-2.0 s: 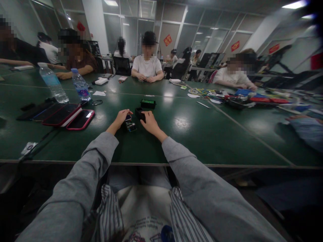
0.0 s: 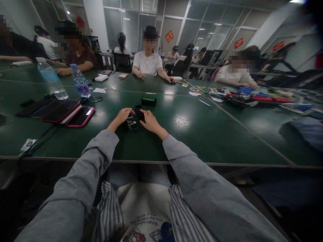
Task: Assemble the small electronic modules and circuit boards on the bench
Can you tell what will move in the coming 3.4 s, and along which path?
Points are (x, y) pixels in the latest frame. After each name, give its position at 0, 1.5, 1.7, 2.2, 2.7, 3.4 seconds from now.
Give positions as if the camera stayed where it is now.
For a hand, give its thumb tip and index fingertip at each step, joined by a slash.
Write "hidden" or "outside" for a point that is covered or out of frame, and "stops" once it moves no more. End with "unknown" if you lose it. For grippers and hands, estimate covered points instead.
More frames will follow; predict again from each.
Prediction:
right hand: (141, 121)/(141, 111) (146, 116)/(146, 110) (139, 115)/(138, 110) (129, 124)/(128, 118) (133, 119)/(132, 115) (133, 120)/(132, 116)

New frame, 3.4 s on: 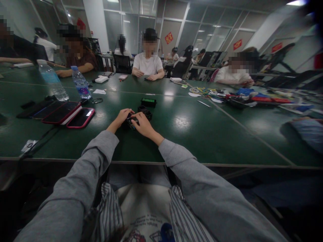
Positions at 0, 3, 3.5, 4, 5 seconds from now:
black plastic casing: (145, 113) hidden hidden (253, 141) (253, 141)
small green circuit board: (131, 122) (132, 123) (132, 123) (131, 122) (137, 120)
left hand: (132, 109)/(134, 113) (131, 109)/(133, 113) (131, 109)/(133, 113) (126, 104)/(130, 109) (123, 105)/(127, 108)

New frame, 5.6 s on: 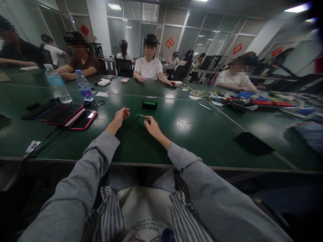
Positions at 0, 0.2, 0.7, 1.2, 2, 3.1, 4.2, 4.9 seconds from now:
left hand: (125, 108)/(129, 110) (125, 108)/(129, 110) (136, 118)/(136, 118) (136, 120)/(137, 118) stops
right hand: (145, 121)/(144, 117) (149, 118)/(147, 117) (143, 121)/(146, 115) (145, 122)/(144, 116) (143, 125)/(143, 118) (143, 126)/(142, 118) stops

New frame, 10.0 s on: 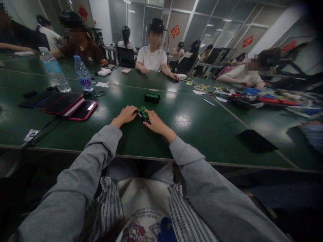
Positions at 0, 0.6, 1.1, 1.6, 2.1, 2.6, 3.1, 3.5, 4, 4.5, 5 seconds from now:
small green circuit board: (144, 114) (144, 115) (144, 115) (144, 114) (144, 114) (143, 114) (144, 114) (144, 117) (146, 113) (154, 111) (149, 112)
right hand: (145, 123)/(145, 110) (145, 123)/(144, 110) (145, 123)/(144, 110) (145, 122)/(144, 110) (144, 123)/(144, 110) (145, 123)/(144, 110) (144, 123)/(144, 110) (144, 126)/(143, 113) (148, 119)/(147, 110) (154, 114)/(155, 108) (150, 117)/(149, 110)

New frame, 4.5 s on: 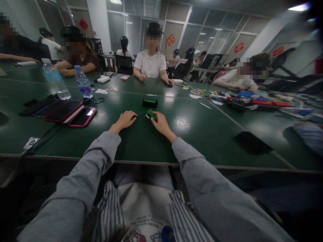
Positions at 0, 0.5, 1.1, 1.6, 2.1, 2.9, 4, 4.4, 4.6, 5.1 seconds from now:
small green circuit board: (152, 116) (147, 117) stops
right hand: (152, 119)/(153, 113) (148, 122)/(147, 115) (149, 122)/(147, 115) (148, 122)/(147, 115) (148, 123)/(146, 115) (147, 124)/(146, 115) (148, 125)/(146, 115) (147, 125)/(146, 115) (148, 125)/(146, 115) (149, 123)/(147, 113)

